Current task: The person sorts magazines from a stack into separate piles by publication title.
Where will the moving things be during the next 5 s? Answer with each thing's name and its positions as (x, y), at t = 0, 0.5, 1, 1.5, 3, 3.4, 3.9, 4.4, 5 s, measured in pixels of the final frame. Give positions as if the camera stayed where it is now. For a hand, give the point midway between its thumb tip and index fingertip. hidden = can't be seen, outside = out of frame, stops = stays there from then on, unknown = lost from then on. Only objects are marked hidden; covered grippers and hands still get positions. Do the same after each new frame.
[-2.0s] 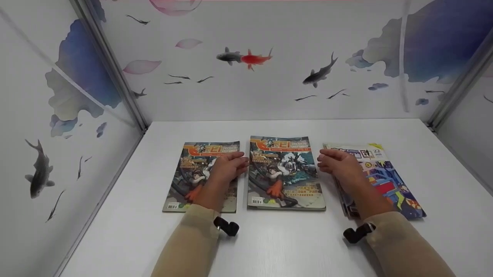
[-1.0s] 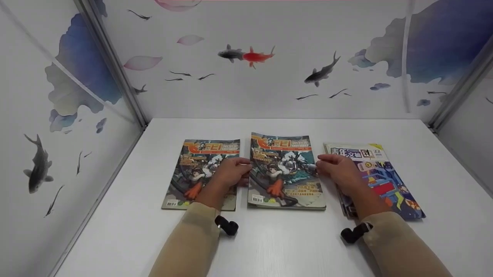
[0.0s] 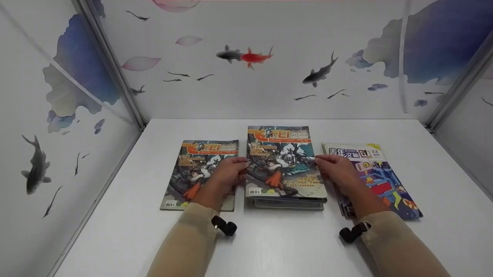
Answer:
comic magazine with orange title: (283, 162) (283, 162) (272, 161) (234, 163) (203, 174) stops
left hand: (252, 162) (252, 161) (243, 158) (208, 159) (176, 168) (174, 164) (195, 154) (235, 148) (257, 153)
right hand: (318, 158) (318, 155) (309, 154) (273, 156) (239, 167) (241, 165) (263, 156) (306, 148) (321, 149)

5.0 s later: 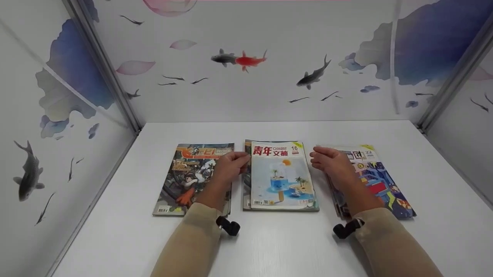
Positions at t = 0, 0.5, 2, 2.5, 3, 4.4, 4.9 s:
white magazine with blue popsicle cover: (281, 174) (281, 174) (282, 174) (281, 171) (283, 164) (368, 175) (366, 180)
left hand: (252, 156) (255, 162) (259, 164) (257, 164) (257, 162) (335, 177) (338, 182)
right hand: (316, 151) (313, 156) (312, 159) (311, 159) (311, 156) (393, 164) (392, 169)

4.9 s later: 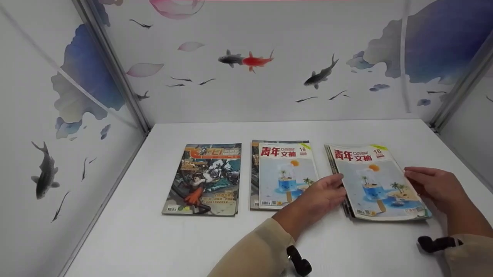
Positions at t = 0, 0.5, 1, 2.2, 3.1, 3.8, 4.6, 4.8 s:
white magazine with blue popsicle cover: (289, 174) (289, 174) (289, 174) (289, 174) (289, 174) (289, 174) (288, 164) (290, 164)
left hand: (347, 183) (340, 178) (307, 163) (262, 159) stops
right hand: (403, 170) (402, 164) (356, 157) (319, 157) (318, 162) (318, 162) (318, 160) (319, 158)

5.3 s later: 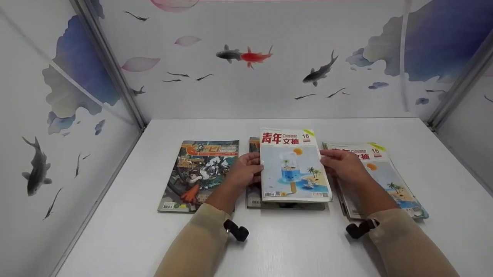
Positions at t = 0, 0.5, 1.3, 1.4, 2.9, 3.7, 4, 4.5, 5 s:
white magazine with blue popsicle cover: (293, 164) (312, 168) (372, 177) stops
left hand: (267, 160) (285, 164) (343, 179) (344, 180) (292, 158) (246, 156) (247, 160) (249, 162) (254, 167)
right hand: (323, 155) (341, 157) (396, 164) (396, 165) (345, 152) (321, 151) (319, 157) stops

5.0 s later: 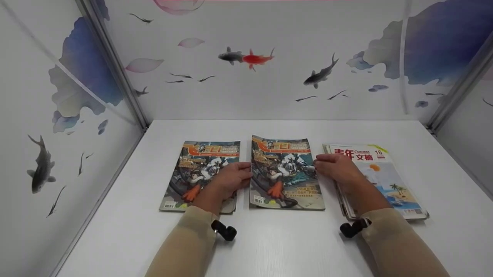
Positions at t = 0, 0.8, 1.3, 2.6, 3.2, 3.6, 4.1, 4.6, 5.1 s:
comic magazine with orange title: (284, 172) (284, 169) (283, 167) (206, 171) (203, 175) stops
left hand: (256, 168) (255, 167) (254, 166) (181, 170) (175, 171) (171, 167) (188, 161) (232, 155) (259, 154)
right hand: (318, 161) (318, 161) (316, 161) (246, 164) (241, 169) (245, 168) (255, 164) (294, 154) (323, 153)

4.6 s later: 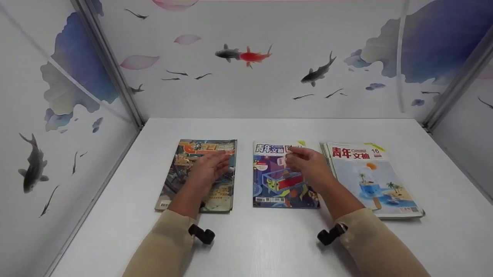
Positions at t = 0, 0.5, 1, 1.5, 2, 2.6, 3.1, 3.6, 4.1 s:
purple illustrated magazine: (284, 173) (284, 173) (284, 173) (285, 173) (288, 175) (287, 170) (285, 162) (289, 164) hidden
left hand: (229, 154) (256, 152) (255, 158) (255, 161) (263, 166) (260, 164) (257, 161) (262, 161) unknown
right hand: (291, 153) (321, 151) (315, 158) (315, 158) (315, 159) (314, 159) (314, 156) (320, 155) unknown

